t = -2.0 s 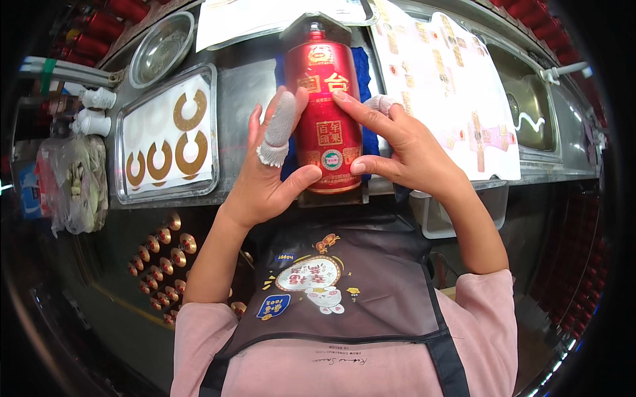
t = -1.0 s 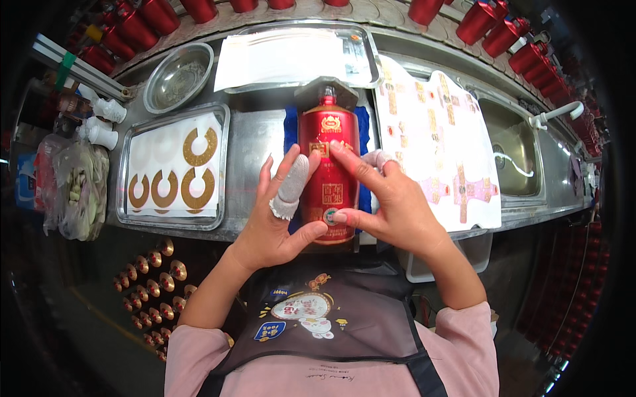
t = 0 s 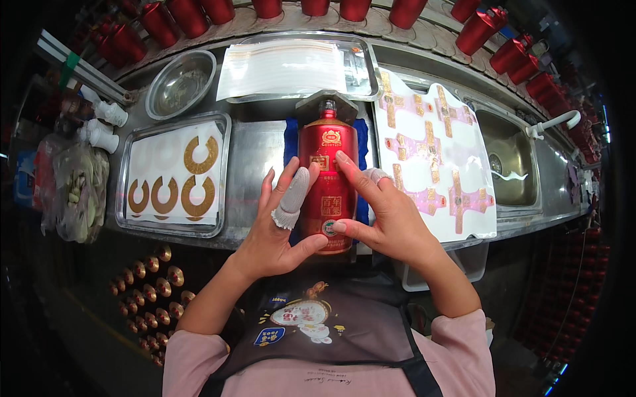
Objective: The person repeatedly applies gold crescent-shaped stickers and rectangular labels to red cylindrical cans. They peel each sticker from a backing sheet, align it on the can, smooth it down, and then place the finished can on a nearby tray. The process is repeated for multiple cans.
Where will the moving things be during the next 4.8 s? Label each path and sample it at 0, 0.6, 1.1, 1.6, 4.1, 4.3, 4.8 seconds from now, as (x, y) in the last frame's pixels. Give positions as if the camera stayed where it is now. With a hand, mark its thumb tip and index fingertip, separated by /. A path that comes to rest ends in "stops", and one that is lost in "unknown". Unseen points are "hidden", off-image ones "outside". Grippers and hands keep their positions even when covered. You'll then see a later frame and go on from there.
dark blue scraper: hidden (414, 171) (358, 115) (354, 207) (385, 224) (348, 224) (382, 219)
right hand: (337, 231)/(342, 160) (413, 161)/(409, 143) (349, 128)/(338, 102) (355, 198)/(363, 175) (372, 219)/(381, 213) (340, 224)/(352, 214) (368, 211)/(380, 208)

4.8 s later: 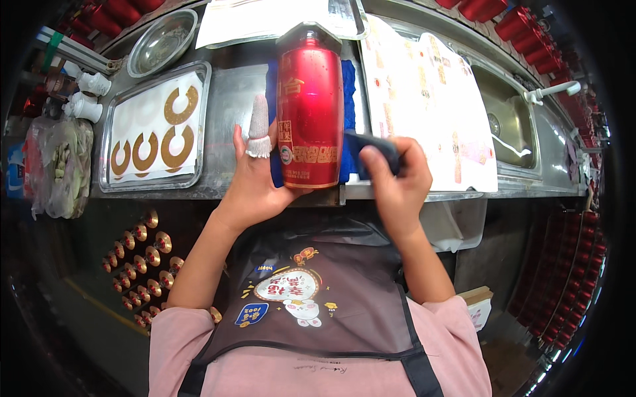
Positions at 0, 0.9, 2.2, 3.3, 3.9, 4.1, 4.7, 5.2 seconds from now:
red bottle with gold labels: (310, 112) (308, 111) (310, 114) (309, 117) (306, 115) (308, 114) (326, 115) (347, 100)
dark blue scraper: (372, 154) (328, 180) (329, 201) (336, 100) (369, 165) (374, 153) (407, 122) hidden
left hand: (309, 181)/(293, 112) (325, 183)/(293, 110) (308, 192)/(279, 125) (315, 195)/(286, 119) (317, 197)/(273, 107) (322, 200)/(295, 112) (309, 43)/(295, 54) (317, 19)/(307, 26)
right hand: (355, 144)/(369, 142) (315, 185)/(325, 173) (340, 198)/(330, 189) (322, 125)/(320, 107) (359, 156)/(367, 156) (359, 155)/(369, 157) (414, 113)/(412, 100) (335, 174)/(357, 100)

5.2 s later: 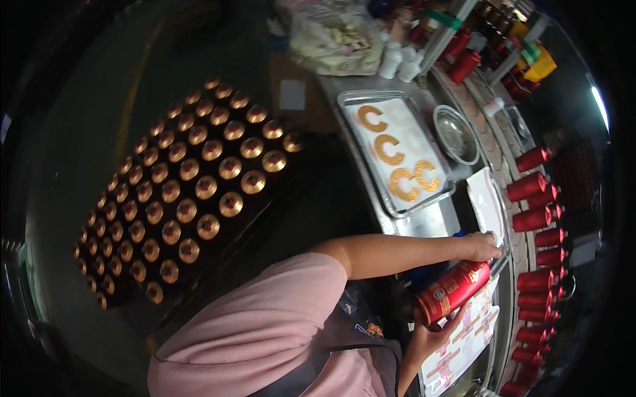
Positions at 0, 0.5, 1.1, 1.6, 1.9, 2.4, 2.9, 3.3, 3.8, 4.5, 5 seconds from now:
red bottle with gold labels: (452, 290) (190, 279) (135, 297) (136, 290) (121, 270) hidden hidden hidden hidden hidden hidden
red bottle without body labels: hidden hidden hidden hidden (469, 79) (469, 79) (484, 107) (455, 111) (463, 146) (448, 165) (452, 178)
dark blue scraper: hidden hidden hidden hidden hidden hidden hidden hidden hidden (463, 314) (451, 329)
left hand: (498, 255)/(488, 246) (162, 263)/(150, 256) (122, 298)/(121, 302) (131, 290)/(129, 295) (113, 250)/(112, 253) (492, 113)/(491, 85) (505, 110)/(500, 87) (470, 76)/(470, 90) (492, 112)/(479, 109) (440, 177)/(464, 140) (425, 161)/(431, 123)
right hand: (417, 308)/(464, 299) (377, 265)/(400, 210) (376, 244)/(383, 206) (379, 259)/(387, 225) (392, 299)/(419, 264) (441, 326)/(461, 315) (438, 321)/(452, 318) (455, 281)/(469, 269) (456, 197)/(491, 165) (479, 291)/(482, 285) (466, 304)/(470, 298)

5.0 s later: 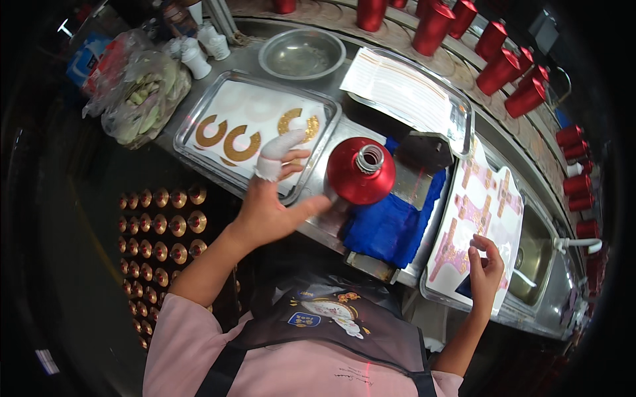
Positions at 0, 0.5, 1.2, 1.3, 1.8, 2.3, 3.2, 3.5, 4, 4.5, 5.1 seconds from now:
red bottle without body labels: (359, 173) (359, 173) (359, 173) (359, 173) (359, 173) (359, 173) (370, 190) (370, 192) stops
dark blue scraper: (465, 287) (454, 289) (439, 288) (435, 293) (298, 257) hidden hidden hidden hidden hidden hidden
gold crescent sticker: (298, 125) (298, 125) (226, 94) (223, 94) (248, 177) (372, 234) (381, 198) (379, 202) (377, 203) stops
left hand: (321, 199)/(295, 137) (277, 114)/(251, 94) (221, 91)/(208, 85) (218, 88)/(208, 83) (238, 159)/(220, 124) (325, 221)/(306, 167) (354, 204)/(345, 146) (354, 208)/(347, 149) (353, 212)/(343, 147) (352, 215)/(343, 151) (353, 243)/(328, 179)
right hand: (473, 251)/(476, 239) (460, 254)/(463, 239) (445, 250)/(448, 235) (441, 259)/(444, 242) (283, 210)/(282, 194) (401, 250)/(418, 209) (405, 199)/(435, 145) (396, 206)/(432, 147) (394, 211)/(429, 147) (385, 212)/(426, 148) (376, 216)/(424, 148)

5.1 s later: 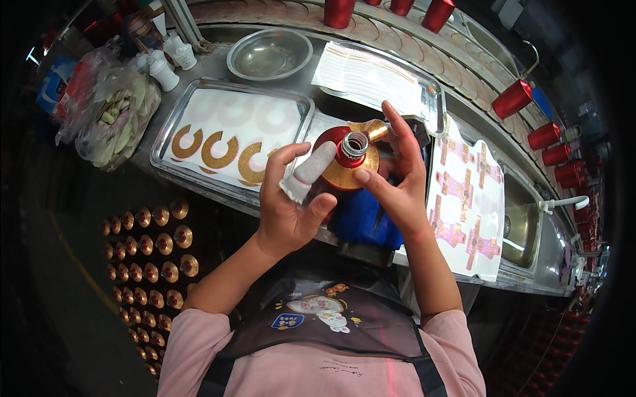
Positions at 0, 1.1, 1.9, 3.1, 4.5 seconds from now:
red bottle without body labels: (343, 162) (333, 165) (331, 172) (321, 180) (328, 179)
dark blue scraper: hidden (386, 214) (386, 218) hidden (380, 190)
gold crescent sticker: (352, 165) (339, 164) (335, 172) (331, 176) (332, 177)
left hand: (337, 201)/(303, 146) (352, 209)/(342, 126) (338, 224)/(339, 130) (337, 188)/(336, 142) (342, 206)/(334, 143)
right hand: (355, 172)/(386, 107) (364, 160)/(379, 103) (367, 167)/(384, 106) (345, 190)/(350, 149) (368, 194)/(381, 172)

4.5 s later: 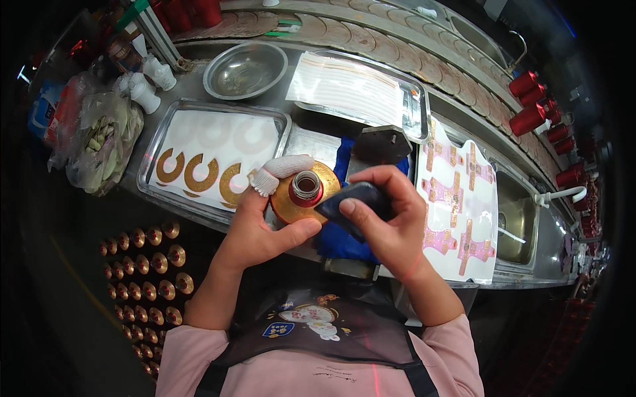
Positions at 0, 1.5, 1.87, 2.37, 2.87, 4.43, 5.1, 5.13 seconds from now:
red bottle without body labels: (304, 197) (312, 194) (311, 194) (318, 194) (322, 191) (292, 193) (299, 182) (300, 182)
dark blue scraper: (355, 205) (327, 221) (335, 239) (340, 229) (336, 230) (351, 168) (293, 230) (293, 228)
gold crescent sticker: (304, 197) (314, 191) (313, 190) (319, 191) (323, 185) (292, 193) (299, 182) (300, 181)
left hand: (316, 225)/(305, 162) (340, 205)/(294, 169) (342, 218)/(277, 164) (339, 227)/(310, 168) (334, 217)/(297, 169) (312, 227)/(282, 164) (306, 221)/(290, 154) (306, 221)/(289, 154)
right hand: (343, 211)/(355, 187) (337, 229)/(325, 225) (325, 237)/(324, 238) (329, 226)/(329, 228) (326, 229)/(324, 230) (336, 167)/(348, 153) (311, 250)/(303, 243) (309, 246)/(300, 239)

